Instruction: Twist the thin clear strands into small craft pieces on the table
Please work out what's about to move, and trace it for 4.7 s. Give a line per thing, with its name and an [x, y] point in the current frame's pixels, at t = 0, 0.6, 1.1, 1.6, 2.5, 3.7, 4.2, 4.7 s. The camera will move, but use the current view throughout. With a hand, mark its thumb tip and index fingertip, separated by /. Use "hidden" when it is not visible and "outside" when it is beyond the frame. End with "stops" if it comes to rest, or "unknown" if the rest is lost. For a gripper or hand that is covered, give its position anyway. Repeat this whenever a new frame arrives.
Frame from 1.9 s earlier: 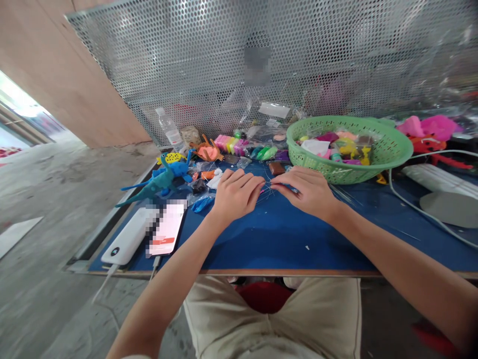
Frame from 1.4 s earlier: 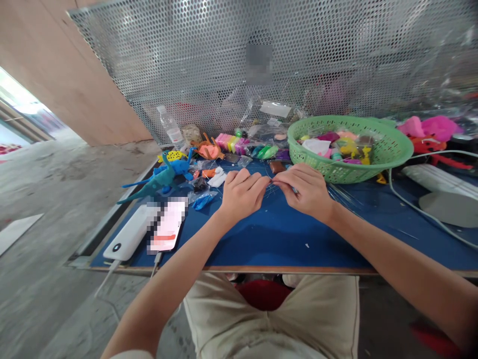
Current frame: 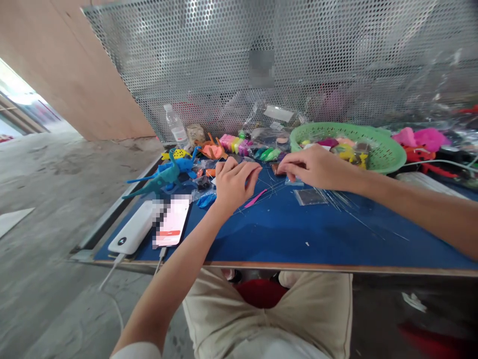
thin clear strand: [269, 168] [262, 161] [259, 164] [262, 166] [261, 163] [269, 170] [267, 172] [262, 177]
left hand: [259, 170]/[258, 170] [250, 162]/[253, 166] [256, 162]/[255, 167] [257, 164]/[258, 167] [254, 160]/[254, 167] [240, 158]/[248, 166] [235, 159]/[242, 168] [227, 154]/[234, 169]
right hand: [279, 168]/[286, 181] [277, 168]/[272, 158] [266, 165]/[263, 169] [269, 168]/[275, 175] [264, 165]/[265, 173] [287, 155]/[280, 162] [290, 157]/[280, 165] [289, 164]/[278, 162]

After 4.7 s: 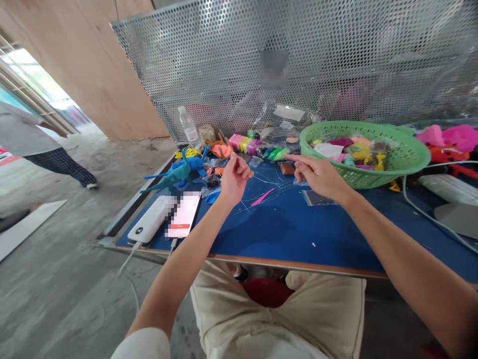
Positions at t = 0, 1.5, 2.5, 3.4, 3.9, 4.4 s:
thin clear strand: [269, 175] [275, 182] [273, 163] [268, 165] [274, 160] [275, 159]
left hand: [235, 152]/[241, 166] [195, 209]/[175, 196] [241, 144]/[249, 149] [234, 144]/[238, 150] [245, 147]/[248, 159] [236, 144]/[253, 147]
right hand: [295, 162]/[285, 160] [287, 172]/[281, 173] [301, 156]/[301, 155] [299, 163]/[288, 158] [300, 162]/[293, 164] [307, 150]/[302, 155]

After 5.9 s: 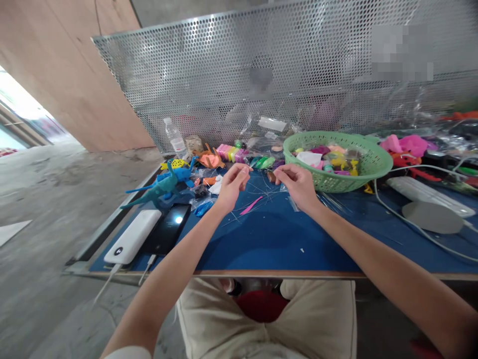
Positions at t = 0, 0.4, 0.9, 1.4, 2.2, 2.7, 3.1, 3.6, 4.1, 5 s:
thin clear strand: [261, 172] [265, 179] [265, 179] [267, 179] [266, 180] [265, 186] stops
left hand: [248, 168]/[251, 173] [262, 180]/[262, 177] [260, 180]/[262, 177] [261, 181]/[265, 178] [261, 180]/[264, 178] [261, 181]/[260, 190] [265, 187]/[265, 196] [266, 190]/[264, 192] [257, 185]/[258, 187] [266, 190]/[263, 191]
right hand: [275, 172]/[275, 175] [269, 181]/[268, 182] [270, 180]/[267, 180] [272, 180]/[269, 181] [272, 180]/[269, 182] [274, 189]/[266, 190] [276, 192]/[266, 194] [274, 188]/[269, 191] [268, 182]/[267, 187] [276, 188]/[269, 190]

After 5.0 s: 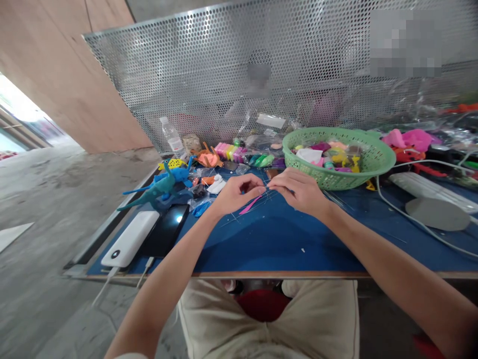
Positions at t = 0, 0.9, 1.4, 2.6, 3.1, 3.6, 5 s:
left hand: [265, 190]/[262, 191] [266, 187]/[265, 189] [265, 185]/[269, 188] [264, 182]/[265, 181] [265, 186]/[265, 180] [263, 184]/[263, 183] [264, 199]/[264, 202]
right hand: [274, 187]/[267, 190] [275, 189]/[266, 190] [276, 191]/[265, 192] [277, 181]/[272, 181] [275, 182]/[273, 180] [275, 184]/[270, 186] [278, 194]/[269, 199]

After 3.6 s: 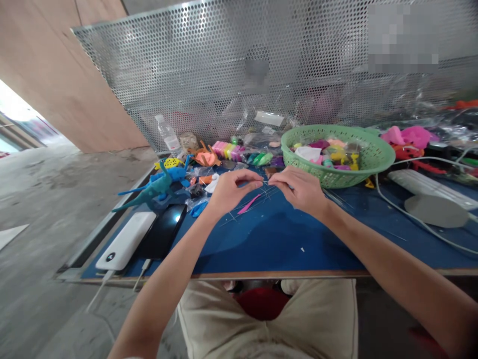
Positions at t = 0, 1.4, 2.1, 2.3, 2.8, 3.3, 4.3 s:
thin clear strand: [266, 183] [264, 196] [263, 200] [263, 190] [265, 187] [264, 188] [269, 210]
left hand: [262, 184]/[262, 182] [262, 199]/[263, 201] [263, 205]/[261, 206] [258, 193]/[260, 194] [260, 189]/[261, 191] [258, 186]/[258, 191] [269, 212]/[262, 214]
right hand: [274, 183]/[269, 185] [277, 193]/[268, 199] [268, 197]/[263, 202] [268, 189]/[265, 191] [272, 185]/[270, 186] [272, 188]/[269, 189] [271, 211]/[272, 213]

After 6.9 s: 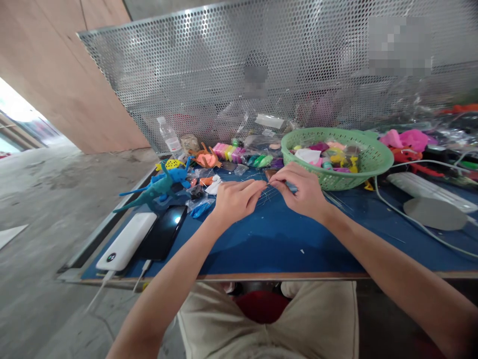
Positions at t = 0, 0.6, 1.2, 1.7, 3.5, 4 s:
thin clear strand: [268, 183] [266, 180] [268, 189] [265, 186] [262, 191] [263, 190]
left hand: [260, 189]/[263, 190] [260, 182]/[263, 180] [262, 186]/[265, 188] [257, 184]/[260, 185] unknown
right hand: [274, 183]/[269, 185] [272, 184]/[266, 184] [271, 189]/[268, 188] [267, 182]/[266, 183] [266, 188]/[262, 190] [264, 187]/[263, 190]

